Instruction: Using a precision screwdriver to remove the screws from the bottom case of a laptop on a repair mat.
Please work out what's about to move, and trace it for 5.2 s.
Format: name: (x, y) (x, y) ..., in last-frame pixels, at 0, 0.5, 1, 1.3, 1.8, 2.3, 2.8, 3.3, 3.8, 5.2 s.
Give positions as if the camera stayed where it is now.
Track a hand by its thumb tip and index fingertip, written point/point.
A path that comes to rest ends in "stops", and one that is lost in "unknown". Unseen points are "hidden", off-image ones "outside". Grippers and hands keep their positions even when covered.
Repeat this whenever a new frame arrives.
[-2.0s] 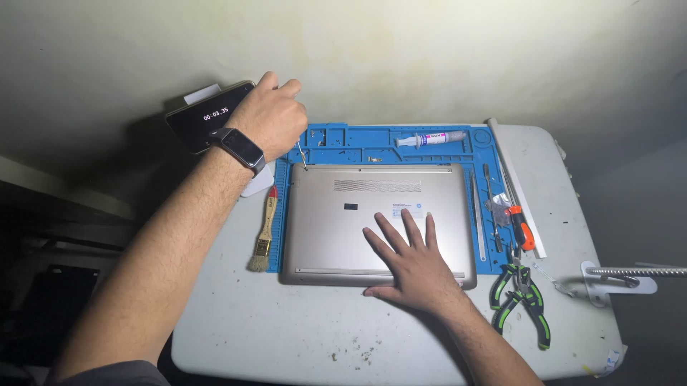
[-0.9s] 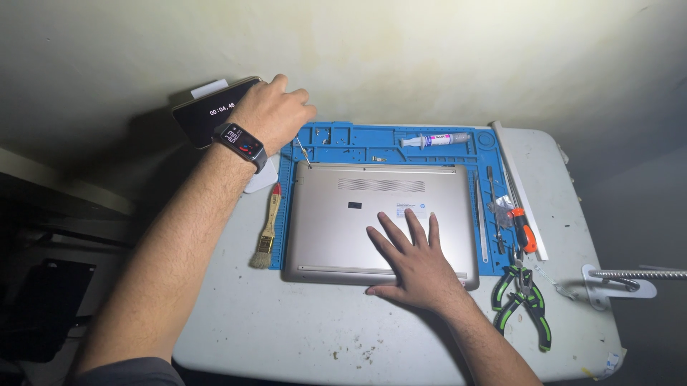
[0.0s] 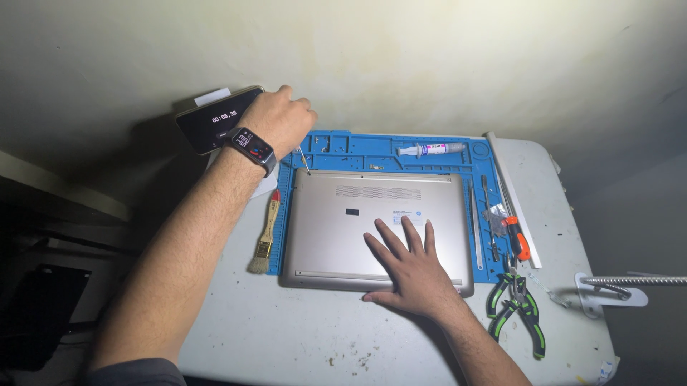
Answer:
precision screwdriver with dark handle: (299, 148) (298, 147) (298, 147) (301, 148) (301, 147) (300, 148) (302, 150) (302, 151) (297, 150) (354, 248)
left hand: (294, 138)/(295, 125) (282, 120)/(292, 129) (301, 141)/(287, 133) (292, 137)/(290, 132) (285, 120)/(290, 131) (303, 135)/(292, 126) (303, 127)/(293, 127) (302, 132)/(294, 128) (296, 142)/(286, 134) (339, 250)/(330, 249)

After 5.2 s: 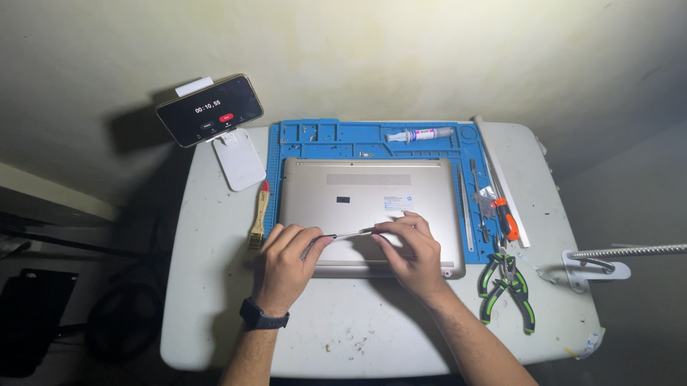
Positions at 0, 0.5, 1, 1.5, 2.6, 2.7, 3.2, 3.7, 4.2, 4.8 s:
precision screwdriver with dark handle: (346, 236) (277, 234) (296, 269) (302, 296) (303, 289) (300, 289) (295, 287) (290, 290) (299, 293) (299, 296)
left hand: (330, 238)/(322, 237) (285, 257)/(266, 256) (265, 272)/(269, 272) (268, 273)/(270, 276) (268, 266)/(272, 274) (270, 262)/(267, 277) (261, 278)/(270, 267) (266, 269)/(265, 270) (265, 264)/(267, 276) (261, 261)/(263, 280)
right hand: (373, 237)/(375, 227) (448, 250)/(444, 225) (426, 287)/(467, 256) (429, 283)/(463, 260) (438, 293)/(469, 260) (452, 283)/(464, 254) (490, 282)/(471, 249) (471, 267)/(471, 260) (503, 278)/(472, 257) (502, 277)/(470, 261)

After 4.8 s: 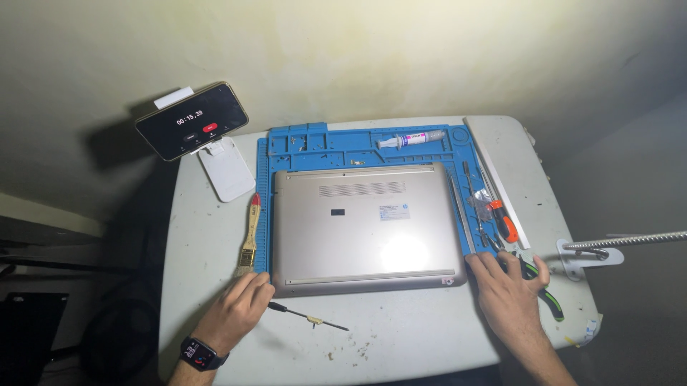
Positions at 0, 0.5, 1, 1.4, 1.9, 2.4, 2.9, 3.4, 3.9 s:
precision screwdriver with dark handle: (298, 314) (298, 312) (298, 313) (298, 312) (292, 346) (295, 351) (268, 253) (303, 159) (304, 192)
left hand: (257, 279)/(260, 300) (256, 279)/(261, 298) (256, 279)/(260, 296) (264, 300)/(267, 293) (269, 318)/(266, 336) (266, 322)/(268, 344) (278, 285)/(254, 272) (279, 178)/(280, 180) (261, 183)/(272, 188)
right hand: (503, 281)/(470, 265) (505, 284)/(470, 266) (505, 283)/(472, 268) (476, 284)/(472, 268) (478, 295)/(469, 274) (480, 294)/(470, 272) (459, 271)/(454, 252) (406, 249)/(408, 221) (410, 242)/(421, 214)

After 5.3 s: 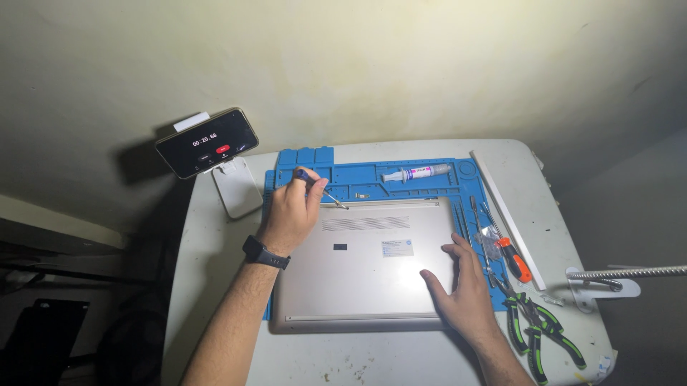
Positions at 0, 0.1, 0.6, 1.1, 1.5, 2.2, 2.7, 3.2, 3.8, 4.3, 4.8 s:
precision screwdriver with dark handle: (324, 192) (324, 190) (342, 182) (346, 201) stops
left hand: (320, 182)/(316, 185) (322, 179)/(317, 183) (345, 177)/(338, 166) (336, 168)/(336, 189) (336, 164)/(333, 183) (338, 160)/(342, 181) (330, 160)/(336, 182) (325, 160)/(334, 181) (345, 167)/(342, 175) (326, 161)/(336, 181) (331, 164)/(341, 182)

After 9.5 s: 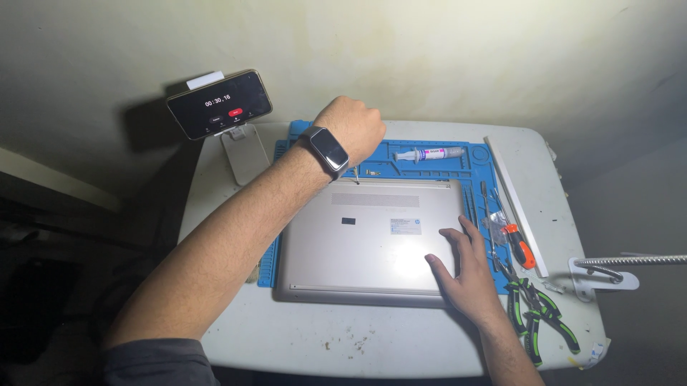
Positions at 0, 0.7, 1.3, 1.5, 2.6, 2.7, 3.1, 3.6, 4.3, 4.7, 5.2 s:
precision screwdriver with dark handle: (355, 172) (352, 189) (365, 208) (370, 212) (378, 222) (378, 222) (368, 192) (416, 167) (266, 282) (256, 337) (259, 336)
left hand: (350, 128)/(350, 148) (332, 182)/(322, 195) (346, 201)/(341, 213) (355, 213)/(347, 216) (364, 224)/(357, 227) (364, 225)/(357, 227) (353, 192)/(346, 190) (402, 161)/(401, 157) (253, 291)/(247, 288) (245, 350)/(238, 352) (250, 352)/(244, 353)
right hand: (430, 257)/(439, 233) (424, 236)/(432, 209) (420, 205)/(423, 196) (427, 205)/(431, 200) (409, 220)/(406, 217) (406, 222)/(405, 219) (461, 205)/(464, 187) (464, 205)/(465, 185) (414, 227)/(406, 210) (336, 309)/(332, 256) (338, 309)/(331, 257)

